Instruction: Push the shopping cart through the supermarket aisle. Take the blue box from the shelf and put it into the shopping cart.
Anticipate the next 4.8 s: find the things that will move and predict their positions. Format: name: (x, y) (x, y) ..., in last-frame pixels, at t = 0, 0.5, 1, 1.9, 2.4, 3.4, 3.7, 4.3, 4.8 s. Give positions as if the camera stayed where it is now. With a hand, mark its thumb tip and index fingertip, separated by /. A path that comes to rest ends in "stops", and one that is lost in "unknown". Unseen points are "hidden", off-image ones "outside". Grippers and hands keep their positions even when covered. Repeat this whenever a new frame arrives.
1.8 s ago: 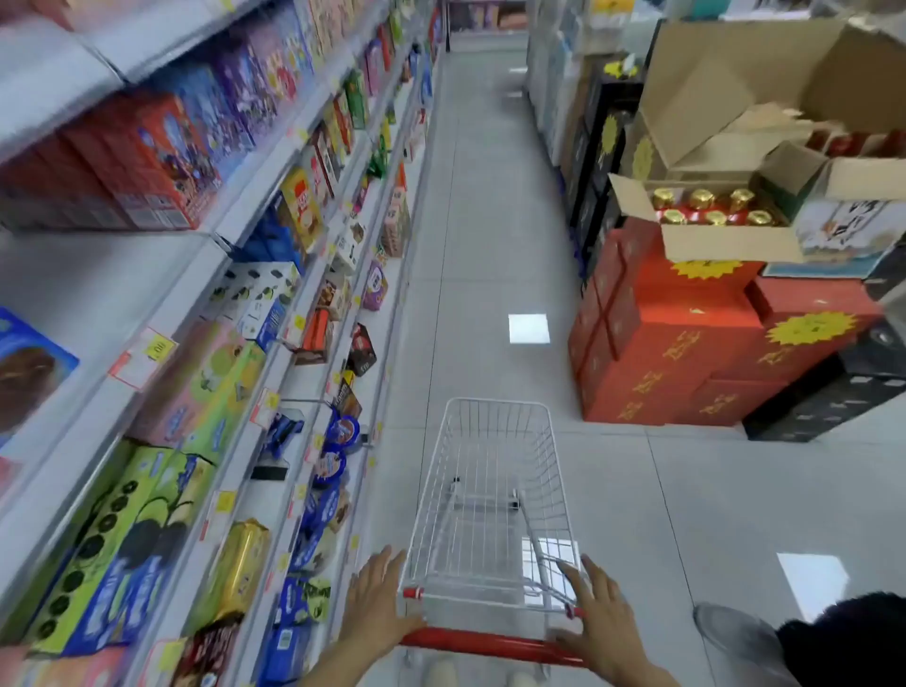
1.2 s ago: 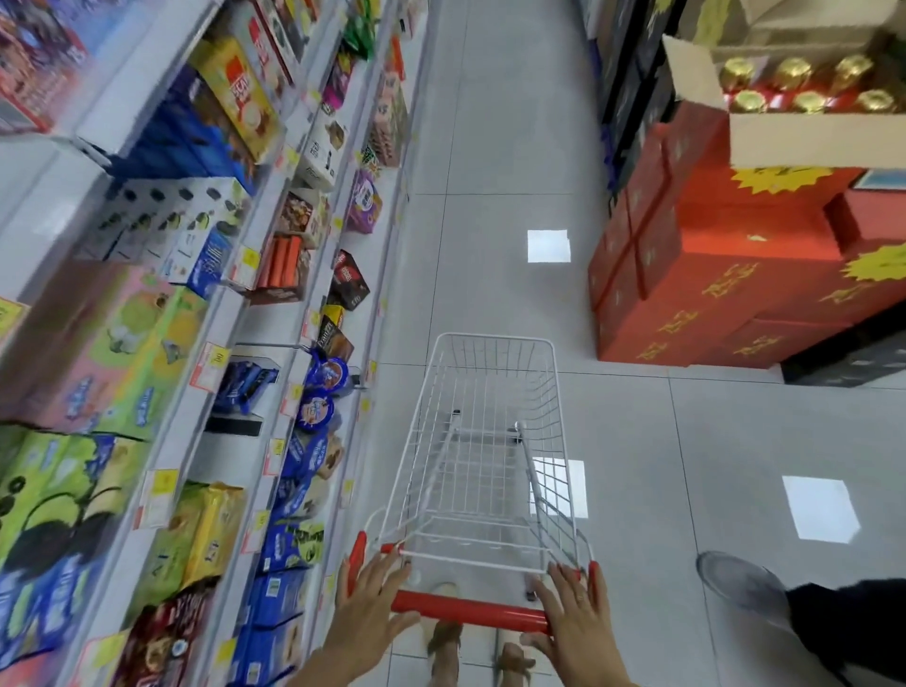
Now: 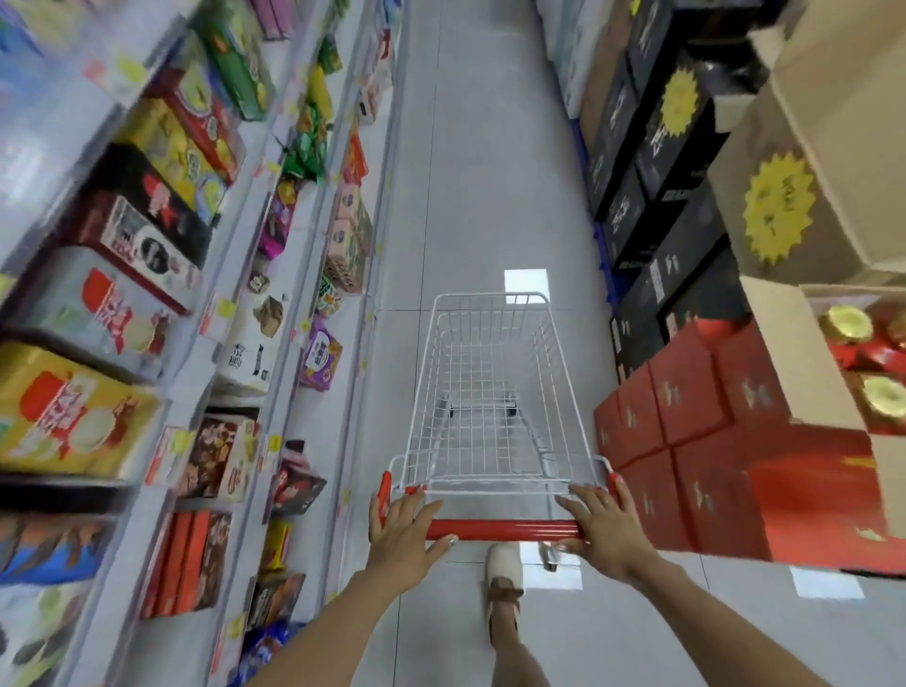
white wire shopping cart with red handle: (495, 408) (490, 286) (483, 190) (465, 66) (461, 37) stops
left hand: (451, 538)/(442, 486) (455, 304)/(446, 315) (454, 184)/(442, 189) (441, 6)/(437, 49) (436, 1)/(429, 13) outside outside outside outside
right hand: (550, 512)/(563, 502) (528, 325)/(541, 350) (513, 203)/(517, 192) (488, 14)/(491, 51) outside/(482, 16) outside outside outside outside

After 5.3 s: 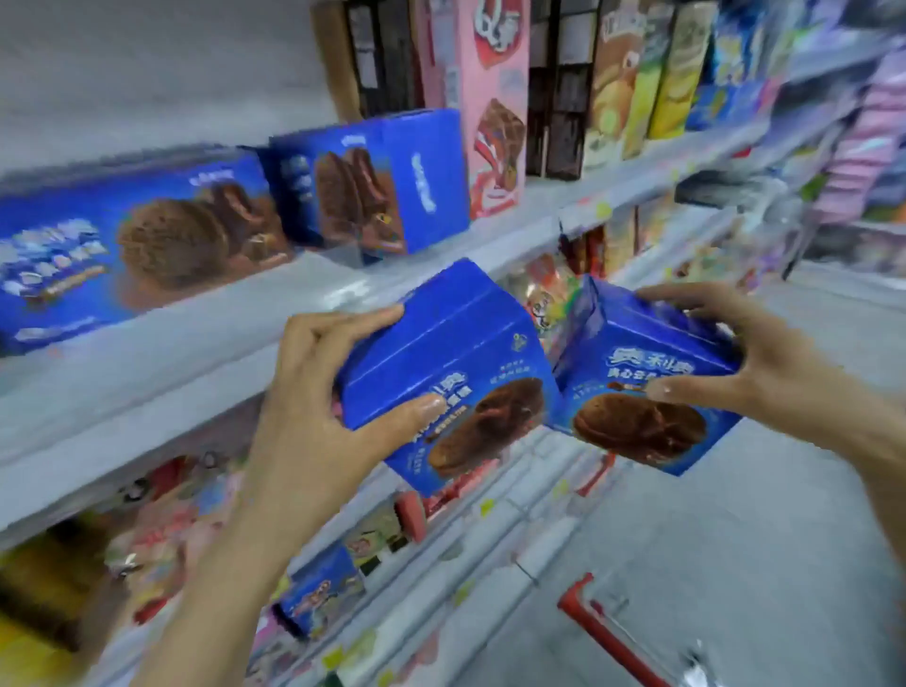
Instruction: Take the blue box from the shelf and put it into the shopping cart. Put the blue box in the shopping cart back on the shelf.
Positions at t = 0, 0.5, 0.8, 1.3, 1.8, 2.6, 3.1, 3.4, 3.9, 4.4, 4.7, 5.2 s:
small blue Oreo box: (450, 375) (676, 551) (681, 589) (697, 549) (676, 565) (661, 580) stops
small blue Oreo box: (648, 380) (791, 631) (766, 639) (740, 591) (738, 599) (720, 591) stops
long blue Oreo box: (375, 184) (375, 184) (375, 184) (375, 184) (375, 184) (375, 184) (375, 184) (375, 184) (379, 184) (398, 60) (270, 59) outside
small blue Oreo box: hidden hidden hidden hidden hidden hidden hidden (278, 172) (278, 172) (290, 171) (296, 170) (306, 169)
left hand: (433, 412)/(413, 313) (698, 564)/(660, 510) (701, 595)/(678, 555) (709, 567)/(693, 529) (679, 569)/(679, 545) (690, 545)/(686, 534) (586, 372)/(587, 361) (464, 261)/(461, 232) (342, 211)/(321, 199) (307, 113)/(342, 140) (293, 94)/(268, 122) outside
right hand: (664, 402)/(633, 301) (797, 641)/(830, 613) (768, 656)/(790, 619) (732, 584)/(761, 579) (726, 590)/(757, 590) (724, 555)/(730, 545) (672, 393)/(663, 382) (566, 264)/(557, 252) (362, 191)/(407, 95) (510, 75)/outside (380, 82)/(423, 17) (324, 177)/(312, 120)

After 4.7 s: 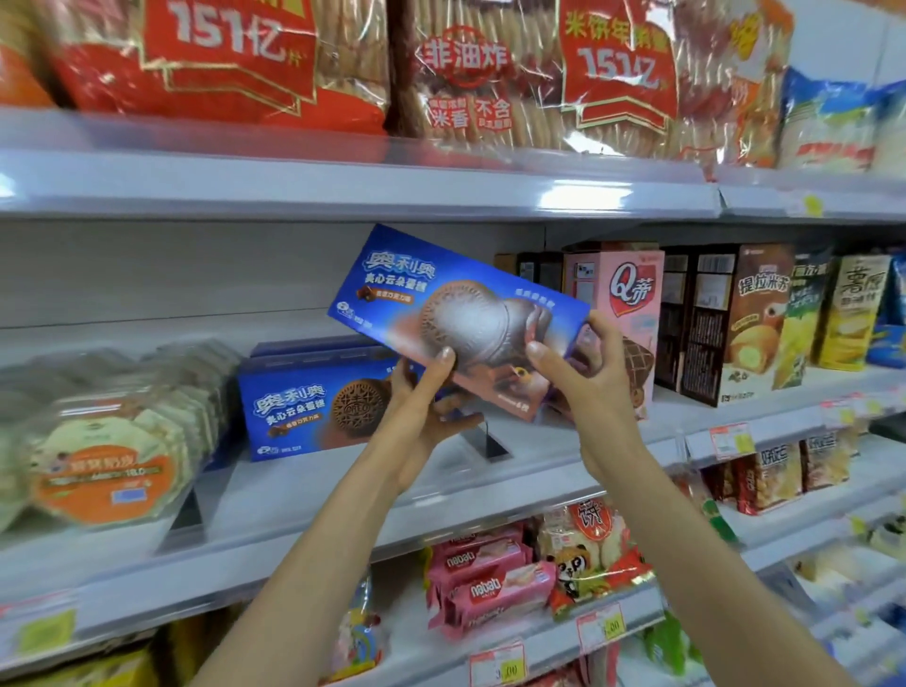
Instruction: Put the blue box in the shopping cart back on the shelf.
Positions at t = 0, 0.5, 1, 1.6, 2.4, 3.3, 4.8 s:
long blue Oreo box: (460, 320) (323, 312) (304, 308) (427, 335) outside outside outside
small blue Oreo box: (458, 365) (466, 364) (463, 371) (576, 372) outside outside outside
left hand: (467, 352)/(448, 349) (317, 325)/(287, 318) (291, 317)/(280, 311) (411, 365)/(395, 341) outside outside outside
right hand: (525, 352)/(566, 308) (476, 372)/(479, 330) (450, 357)/(467, 346) (570, 360)/(592, 325) outside outside outside

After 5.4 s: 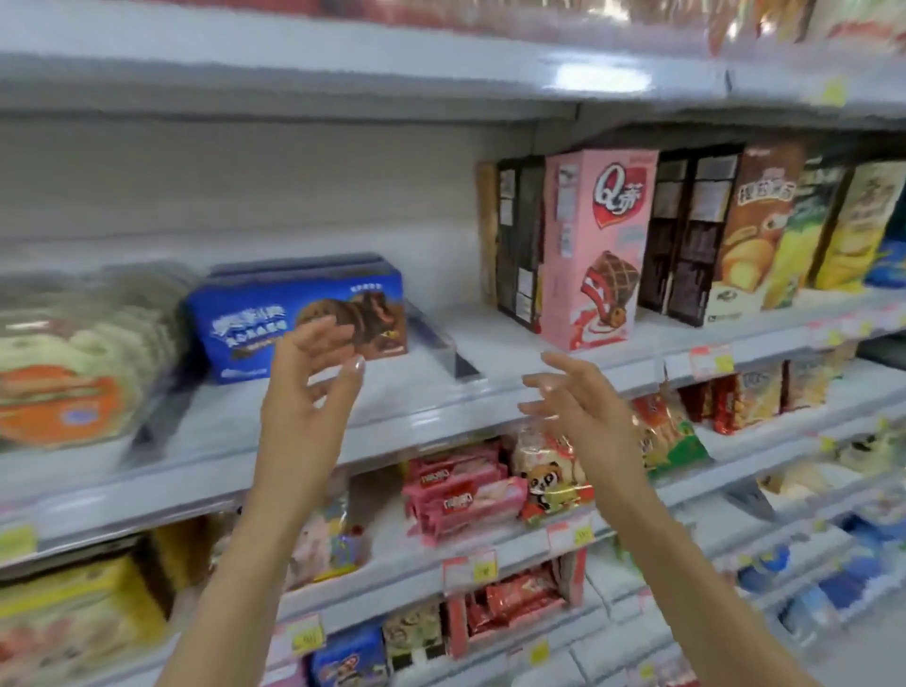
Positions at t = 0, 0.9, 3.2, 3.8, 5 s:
long blue Oreo box: (300, 326) (306, 302) hidden outside outside
long blue Oreo box: (294, 266) hidden hidden outside outside
left hand: (369, 356)/(344, 319) (261, 297)/(235, 244) unknown
right hand: (543, 381)/(539, 358) (438, 268)/(438, 255) unknown

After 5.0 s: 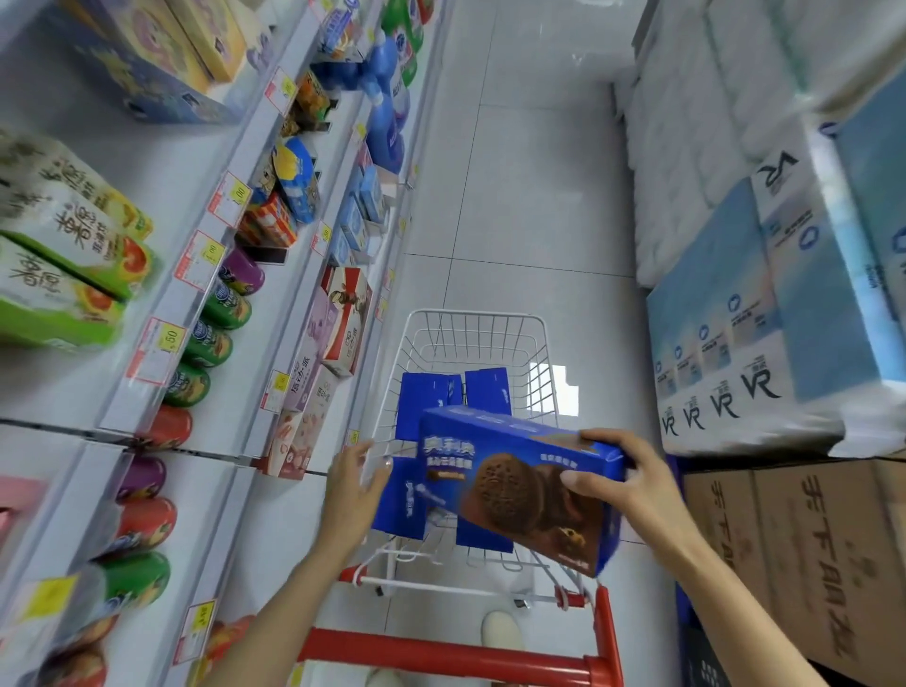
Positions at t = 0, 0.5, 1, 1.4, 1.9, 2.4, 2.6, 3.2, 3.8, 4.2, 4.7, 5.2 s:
small blue Oreo box: (488, 392) (488, 392) (488, 392) (488, 392) (488, 392) (480, 393) (476, 385) (20, 193) hidden hidden hidden hidden
small blue Oreo box: (422, 404) (422, 404) (420, 406) (430, 389) (408, 376) (348, 383) (335, 380) hidden hidden hidden hidden hidden
long blue Oreo box: (517, 486) (447, 522) (455, 514) (434, 514) stops
left hand: (389, 459)/(374, 435) (412, 520)/(361, 453) (421, 509)/(408, 451) (413, 450)/(391, 416) (400, 378)/(372, 375) (338, 393)/(308, 378) (327, 388)/(297, 376) unknown
right hand: (564, 482)/(577, 435) (489, 498)/(507, 467) (432, 450)/(426, 383) (440, 431)/(438, 367) (450, 420)/(458, 336) (493, 424)/(469, 370) (472, 422)/(473, 364) (124, 392)/outside unknown

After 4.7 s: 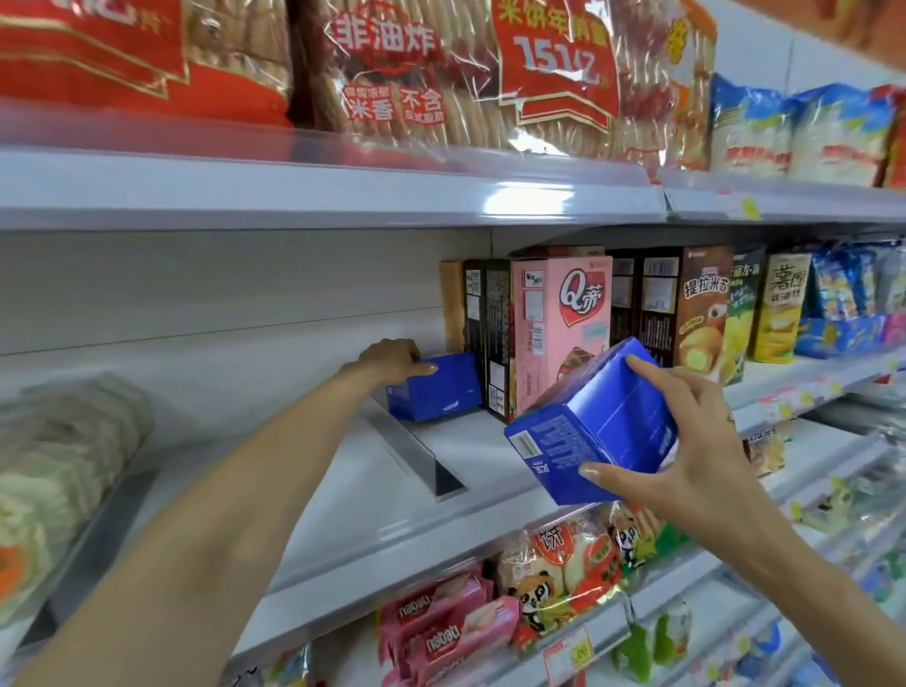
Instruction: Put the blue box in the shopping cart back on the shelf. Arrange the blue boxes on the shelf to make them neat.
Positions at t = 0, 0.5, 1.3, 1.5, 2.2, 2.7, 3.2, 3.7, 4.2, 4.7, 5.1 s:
small blue Oreo box: (595, 425) (522, 398) (439, 405) (440, 405) (476, 421) hidden hidden hidden hidden hidden hidden
small blue Oreo box: (433, 387) (424, 382) (397, 372) (397, 372) (397, 372) hidden hidden hidden hidden hidden hidden
left hand: (437, 366)/(415, 367) (417, 382)/(397, 352) (373, 480)/(340, 450) (373, 480)/(339, 452) (622, 616)/(622, 577) outside outside outside outside outside outside
right hand: (580, 473)/(623, 357) (507, 434)/(545, 334) (399, 367)/(443, 361) (409, 370)/(438, 354) (727, 603)/(729, 573) outside outside outside outside outside outside

